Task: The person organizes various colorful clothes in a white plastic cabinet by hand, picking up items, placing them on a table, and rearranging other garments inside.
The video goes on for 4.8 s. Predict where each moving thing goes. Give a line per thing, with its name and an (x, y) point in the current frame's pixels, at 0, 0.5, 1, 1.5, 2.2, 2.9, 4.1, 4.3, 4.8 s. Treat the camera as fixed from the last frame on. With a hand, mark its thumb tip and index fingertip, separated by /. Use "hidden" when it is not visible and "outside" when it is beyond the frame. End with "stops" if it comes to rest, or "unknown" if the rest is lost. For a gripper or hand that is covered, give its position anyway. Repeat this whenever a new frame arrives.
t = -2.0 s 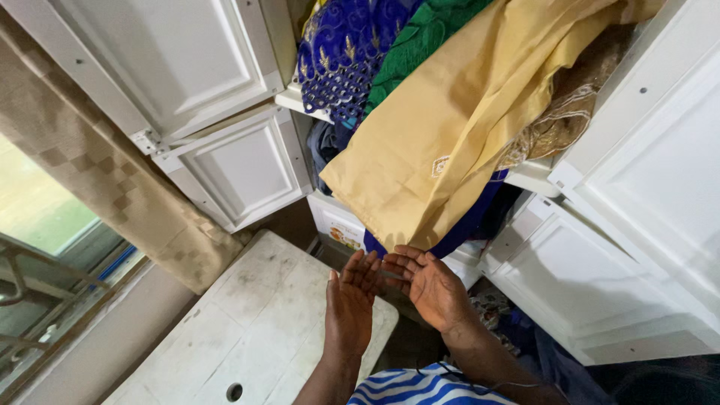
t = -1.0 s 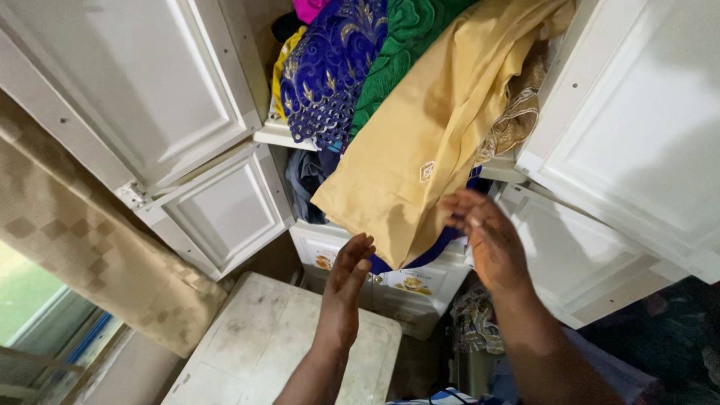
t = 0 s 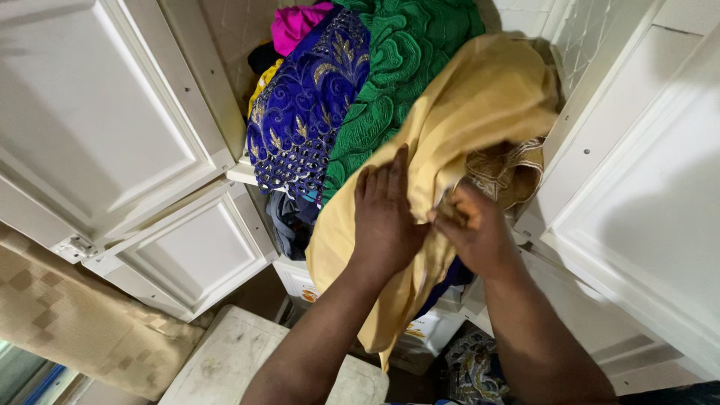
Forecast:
pale gold garment: (444, 152) (428, 181) (378, 239) (263, 392) outside outside stops
green lace garment: (399, 73) (399, 73) (399, 73) (399, 73) (399, 73) (399, 73) (413, 108) (416, 95) (408, 111)
left hand: (432, 220)/(400, 150) (351, 246)/(348, 220) (311, 334)/(309, 308) (200, 393)/(207, 376) outside outside/(169, 403) (378, 152)/(367, 143) (399, 172)/(392, 166) (397, 196)/(390, 183)
right hand: (428, 214)/(437, 207) (459, 185)/(514, 128) (428, 188)/(433, 177) (343, 308)/(333, 283) (244, 369)/(232, 369) (280, 392)/(272, 362) (418, 124)/(431, 109) (420, 107)/(441, 87) (441, 117)/(442, 112)

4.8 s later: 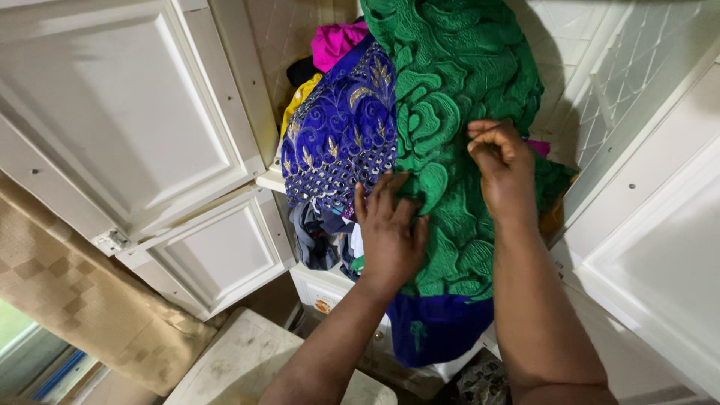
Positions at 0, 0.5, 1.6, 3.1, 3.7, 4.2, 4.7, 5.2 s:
green lace garment: (450, 146) (428, 167) (451, 158) (374, 244) (351, 290) (261, 396) outside outside
blue embroidered garment: (341, 129) (341, 129) (341, 129) (345, 129) (339, 165) (247, 269) (110, 384) outside
left hand: (425, 219)/(419, 205) (340, 211)/(338, 199) (333, 220)/(338, 209) (286, 258)/(278, 249) (261, 280)/(252, 270) (164, 348)/(144, 338) outside outside
right hand: (472, 146)/(473, 141) (482, 128)/(514, 104) (387, 248)/(385, 218) (394, 143)/(438, 97) (380, 169)/(387, 154) (316, 283)/(310, 268) (223, 386)/(218, 369) outside/(213, 394)

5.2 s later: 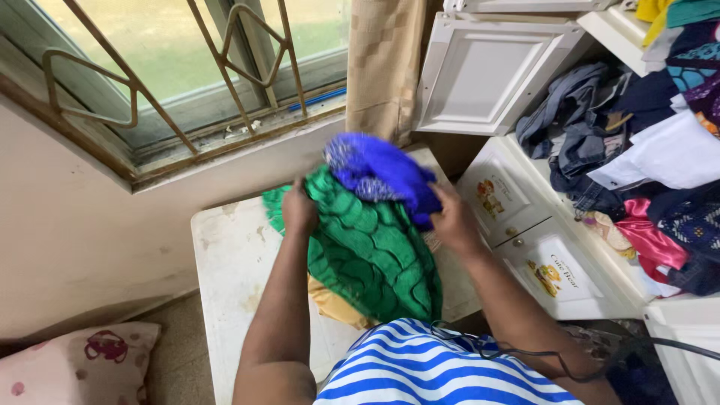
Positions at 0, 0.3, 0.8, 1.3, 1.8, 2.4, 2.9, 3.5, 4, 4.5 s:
green lace garment: (366, 253) (369, 268) (370, 261) (369, 250) (356, 207) stops
blue embroidered garment: (382, 174) (379, 202) (391, 202) (388, 197) (429, 189) stops
left hand: (307, 190)/(305, 178) (339, 211)/(316, 195) (320, 237)/(279, 243) (353, 209)/(317, 209) (430, 181)/(394, 149) outside outside outside outside outside
right hand: (435, 209)/(428, 185) (411, 236)/(408, 217) (424, 215)/(424, 219) (386, 232)/(395, 227) (533, 194)/(541, 180) outside outside outside outside outside

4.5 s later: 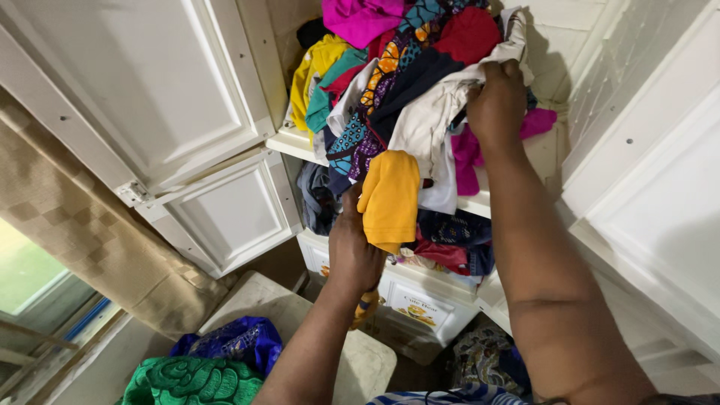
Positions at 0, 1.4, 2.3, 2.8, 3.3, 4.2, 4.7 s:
mustard garment with dark stripes: (388, 202) (263, 300) (202, 391) (203, 401) stops
off-white garment: (439, 113) (343, 297) (242, 404) (249, 366) stops
navy and red garment: (433, 68) (433, 68) (433, 68) (433, 68) (433, 68) (445, 90) (406, 191)
left hand: (395, 220)/(364, 182) (256, 296)/(255, 271) outside/(215, 390) (246, 362)/(208, 339) (353, 269)/(328, 227) (418, 171)/(388, 120) (390, 184)/(369, 155)
right hand: (477, 85)/(484, 68) (360, 226)/(354, 217) (247, 400)/(239, 386) (269, 341)/(264, 328) (397, 203)/(395, 191) (474, 77)/(474, 64) (414, 174)/(408, 157)

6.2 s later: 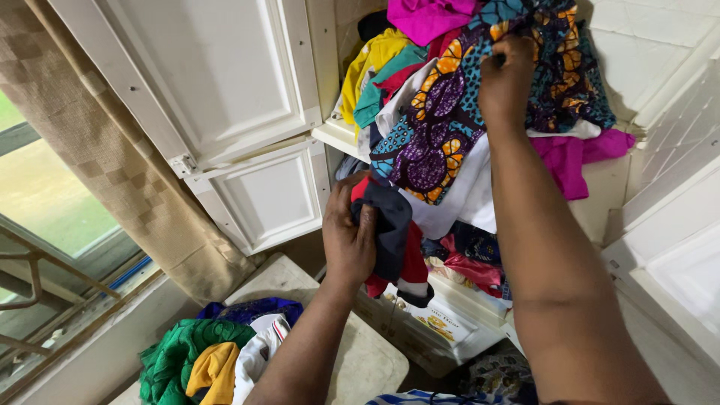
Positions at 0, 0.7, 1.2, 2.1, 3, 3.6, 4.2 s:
navy and red garment: (391, 236) (415, 243) (396, 252) (257, 342) (223, 384) (205, 385) (205, 385)
teal, purple and orange print garment: (444, 124) (511, 120) (472, 181) (286, 278) (251, 348) (245, 352) (245, 352)
left hand: (370, 203)/(367, 178) (399, 191)/(388, 153) (368, 202)/(368, 190) (204, 297)/(198, 274) (226, 350)/(203, 333) (184, 342)/(145, 339) (296, 263)/(259, 231)
right hand: (485, 59)/(494, 51) (431, 193)/(435, 182) (496, 214)/(524, 165) (334, 277)/(330, 258) (276, 381)/(274, 346) (305, 339)/(315, 313) (388, 228)/(397, 201)

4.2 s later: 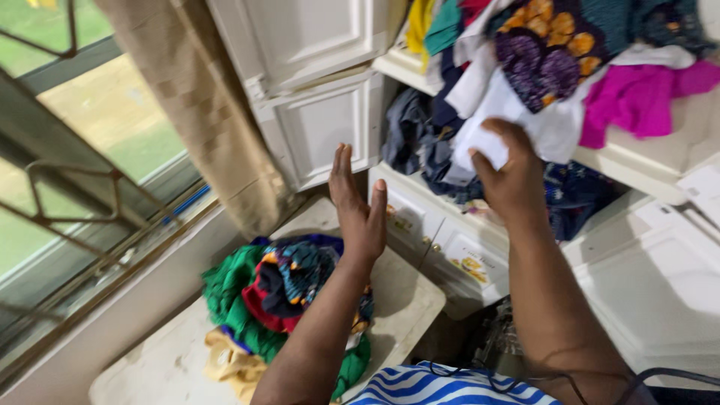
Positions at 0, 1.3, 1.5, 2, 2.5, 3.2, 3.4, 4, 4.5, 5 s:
teal, purple and orange print garment: (574, 45) (574, 45) (591, 22) (590, 36) (616, 76) (591, 105) (586, 102) (493, 147) (375, 233) (293, 268)
left hand: (381, 179)/(345, 146) (530, 102)/(500, 54) (531, 101)/(498, 55) (532, 94)/(496, 47) (538, 100)/(507, 60) (536, 120)/(532, 108) (528, 127)/(524, 117) (436, 167)/(437, 153) (310, 236)/(313, 221) (205, 267)/(203, 256)
right hand: (469, 154)/(482, 127) (571, 56)/(632, 1) (599, 50)/(609, 38) (644, 43)/(649, 43) (562, 139)/(563, 129) (657, 61)/(683, 31) (662, 51)/(696, 19) (599, 91)/(601, 70) (448, 177)/(458, 188) (347, 207)/(345, 212)

